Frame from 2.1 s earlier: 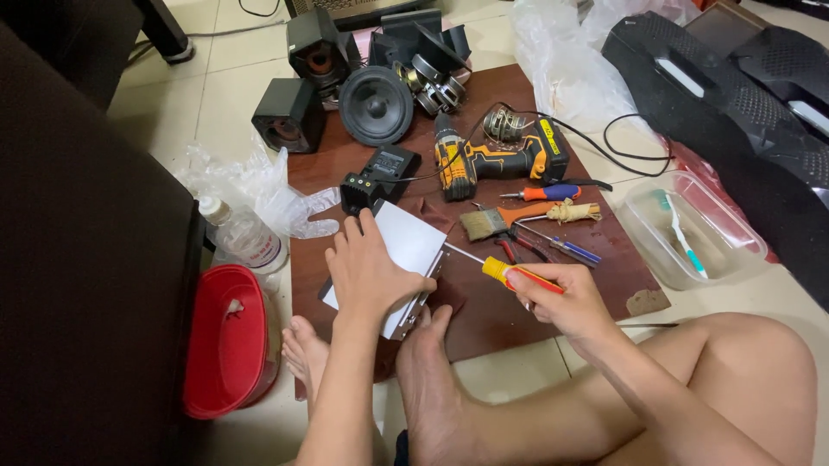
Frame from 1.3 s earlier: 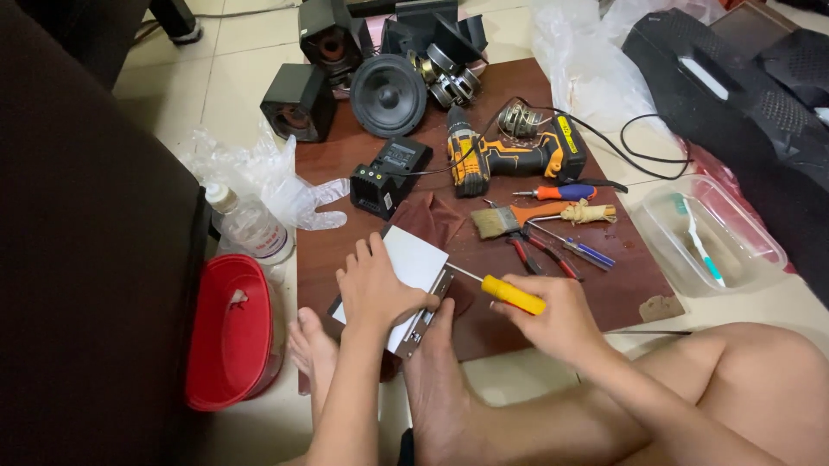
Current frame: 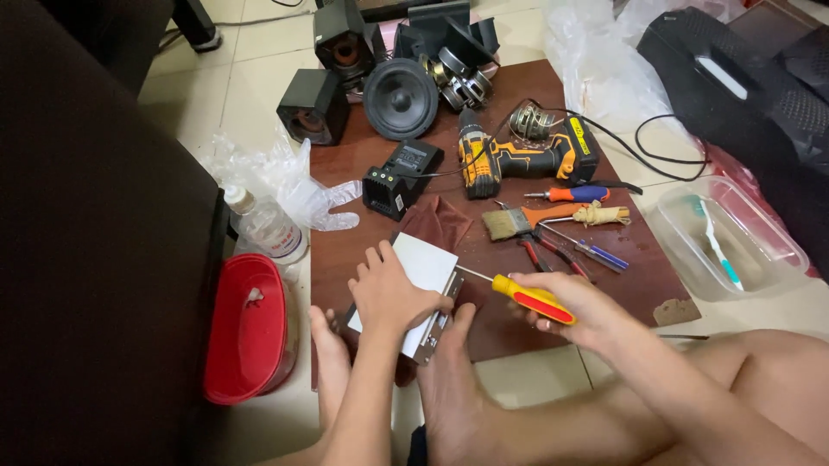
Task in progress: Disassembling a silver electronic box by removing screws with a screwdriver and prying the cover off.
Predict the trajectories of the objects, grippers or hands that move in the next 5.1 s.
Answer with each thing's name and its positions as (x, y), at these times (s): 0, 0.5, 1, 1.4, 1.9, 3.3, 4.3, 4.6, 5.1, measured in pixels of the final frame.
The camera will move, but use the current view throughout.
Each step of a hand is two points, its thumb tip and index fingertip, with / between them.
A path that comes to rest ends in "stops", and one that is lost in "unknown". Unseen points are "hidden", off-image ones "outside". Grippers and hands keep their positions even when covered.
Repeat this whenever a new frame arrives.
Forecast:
silver speaker box: (412, 295) (410, 301) (389, 299) stops
yellow and red screwdriver: (516, 291) (506, 273) (520, 276) (510, 268) (512, 257) (516, 255) (501, 259) (507, 266) (500, 254)
left hand: (448, 308)/(387, 250) (452, 307)/(383, 260) (521, 288)/(502, 289) (511, 288)/(511, 268) (506, 279)/(513, 250) (516, 284)/(513, 261) (494, 277)/(489, 257) (494, 264)/(499, 258) (494, 273)/(495, 261)
right hand: (508, 273)/(514, 290) (519, 278)/(510, 267) (517, 287)/(528, 248) (531, 245)/(535, 275) (539, 236)/(532, 244) (525, 250)/(523, 245) (523, 228)/(527, 271) (504, 291)/(501, 280) (523, 224)/(524, 256)

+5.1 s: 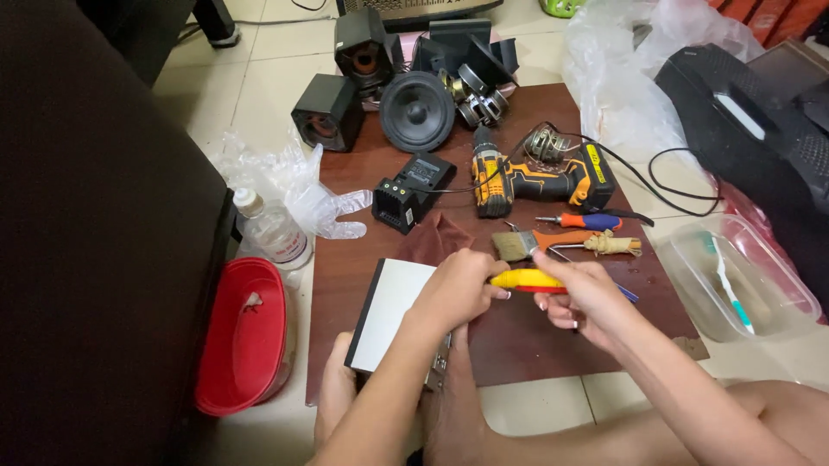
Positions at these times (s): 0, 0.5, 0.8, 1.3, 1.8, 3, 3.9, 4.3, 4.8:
left hand: (503, 298)/(505, 285) (501, 303)/(498, 295) (504, 297)/(501, 281) (507, 299)/(511, 276) (508, 301)/(511, 281) (494, 292)/(496, 282) (459, 253)/(473, 244) (508, 280)/(513, 279) (506, 286)/(508, 275)
right hand: (536, 251)/(534, 282) (518, 304)/(505, 274) (534, 259)/(535, 285) (518, 297)/(522, 271) (516, 296)/(515, 277) (514, 294)/(501, 275) (515, 295)/(520, 283) (519, 260)/(520, 267) (511, 269)/(514, 266)

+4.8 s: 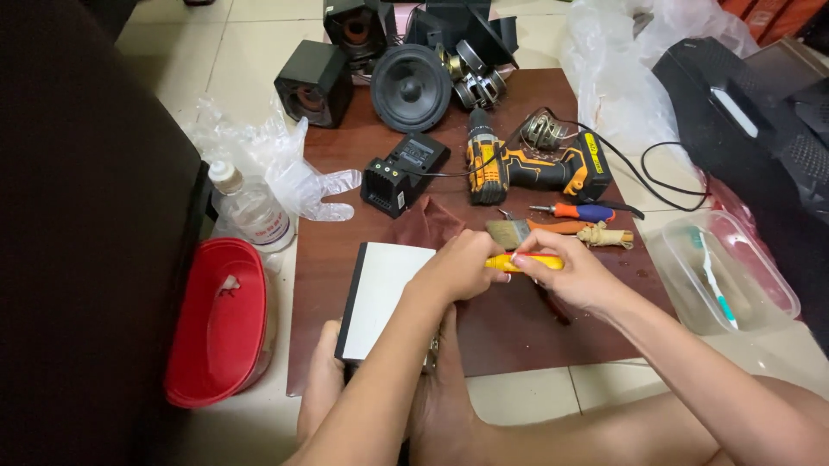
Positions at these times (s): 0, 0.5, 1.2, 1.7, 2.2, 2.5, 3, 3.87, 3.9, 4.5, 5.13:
silver speaker box: (383, 302) (383, 302) (383, 302) (383, 302) (383, 302) (383, 302) (430, 306) (627, 334) (637, 341) (659, 430) (534, 361)
yellow and red screwdriver: (508, 263) (506, 260) (504, 266) (507, 259) (497, 265) (511, 258) (560, 280) (614, 326) (612, 328) (610, 338) (547, 355)
left hand: (505, 278)/(506, 267) (504, 277)/(506, 258) (498, 281)/(500, 264) (497, 276)/(493, 260) (488, 286)/(488, 257) (394, 213)/(387, 207) (384, 231)/(373, 234) (460, 238)/(420, 189) (463, 239)/(422, 188) (459, 273)/(412, 211) (448, 307)/(376, 229)
right hand: (512, 261)/(514, 258) (520, 238)/(522, 268) (519, 239)/(519, 269) (517, 262)/(512, 263) (510, 271)/(505, 274) (521, 272)/(511, 247) (576, 298)/(564, 272) (629, 335)/(610, 341) (627, 335)/(609, 345) (626, 339)/(605, 348) (568, 377)/(538, 354)

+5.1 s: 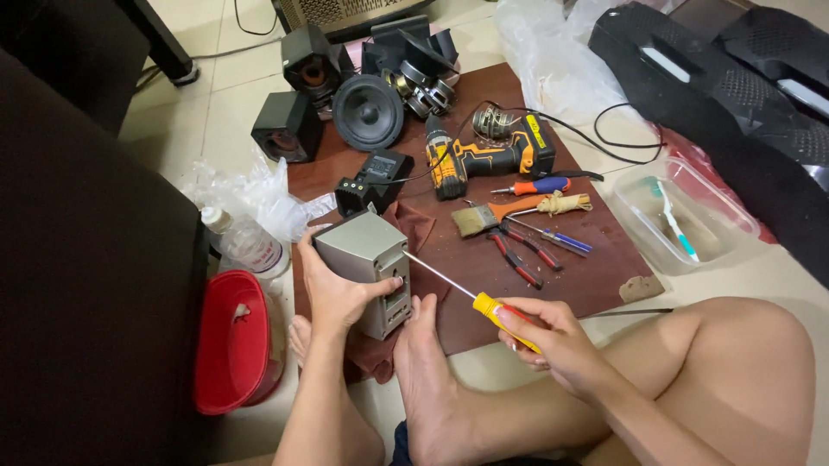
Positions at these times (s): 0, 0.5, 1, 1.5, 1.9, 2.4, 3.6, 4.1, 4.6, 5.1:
silver speaker box: (367, 269) (374, 273) (366, 288) (357, 290) (358, 289) (356, 289) (348, 291) stops
yellow and red screwdriver: (487, 306) (491, 306) (454, 307) (439, 308) (442, 312) (441, 305) (430, 300) (437, 308) (428, 305) (432, 300)
left hand: (397, 281)/(324, 228) (399, 288)/(328, 231) (333, 216)/(324, 228) (336, 231)/(345, 251) (341, 230)/(353, 249) (351, 224)/(350, 241) (348, 228)/(344, 239) (349, 229)/(351, 235) (351, 235)/(356, 240) (345, 234)/(348, 234)
right hand: (505, 319)/(482, 307) (507, 315)/(485, 308) (460, 310)/(447, 299) (445, 327)/(444, 304) (447, 330)/(442, 314) (442, 308)/(435, 298) (438, 314)/(426, 292) (448, 296)/(447, 318) (435, 319)/(417, 294) (429, 316)/(429, 293)

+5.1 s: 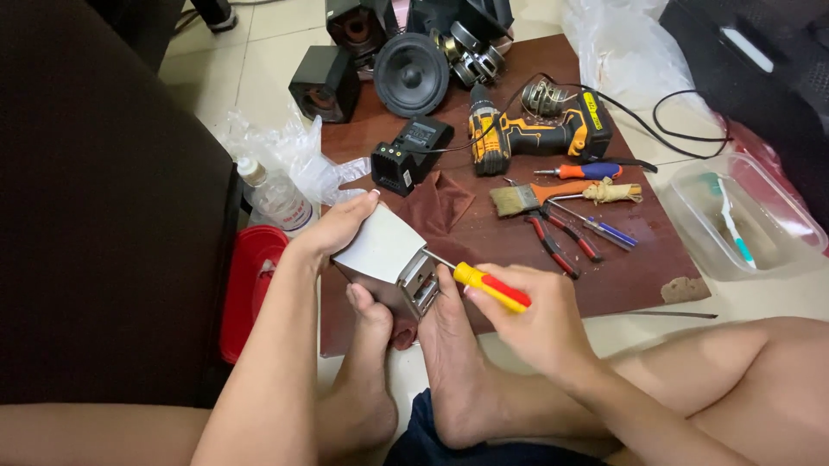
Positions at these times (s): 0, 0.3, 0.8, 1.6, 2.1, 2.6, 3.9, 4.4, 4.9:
yellow and red screwdriver: (475, 278) (479, 275) (472, 279) (464, 280) (470, 279) (472, 282) (462, 289) stops
left hand: (386, 197)/(386, 198) (387, 195)/(385, 196) (382, 198)/(384, 199) (332, 192)/(365, 202) (331, 192)/(365, 205) (330, 192)/(369, 204) (345, 220)/(354, 228) (346, 222)/(343, 215) (340, 218)/(341, 214)
right hand: (471, 295)/(473, 270) (465, 297)/(481, 262) (479, 299)/(471, 271) (473, 294)/(451, 273) (479, 265)/(478, 291) (484, 265)/(468, 293) (464, 315)/(451, 299) (462, 317)/(450, 304) (464, 317)/(452, 286)

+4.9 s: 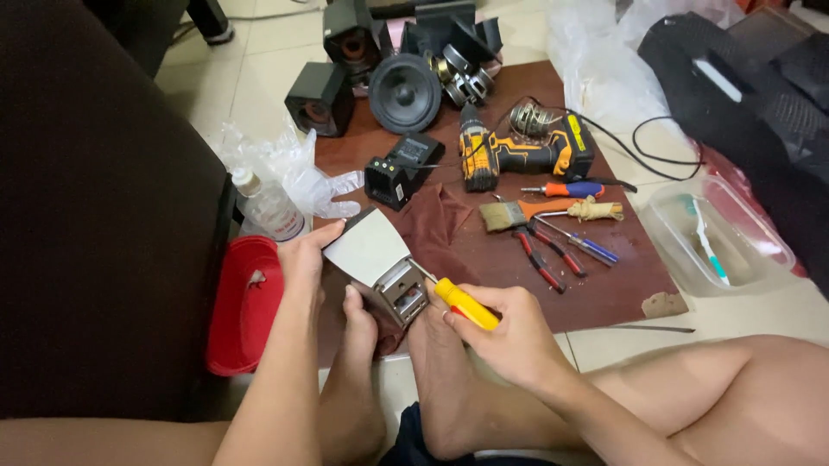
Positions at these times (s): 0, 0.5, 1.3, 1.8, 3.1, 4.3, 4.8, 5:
silver speaker box: (376, 263) (381, 257) (386, 262) (387, 255) (397, 258) (407, 252) (367, 243) (373, 262)
yellow and red screwdriver: (453, 295) (446, 306) (540, 292) (472, 238) stops
left hand: (335, 229)/(336, 225) (365, 203)/(357, 217) (366, 206)/(350, 226) (397, 209)/(373, 227) (390, 216)/(396, 204) (393, 236)/(387, 213) (362, 182)/(368, 215) (355, 197)/(347, 214)
right hand: (456, 324)/(445, 294) (452, 306)/(432, 314) (537, 312)/(545, 290) (374, 292)/(413, 241) (380, 291)/(423, 223) (416, 297)/(408, 220) (362, 281)/(374, 223) (389, 240)/(402, 211)

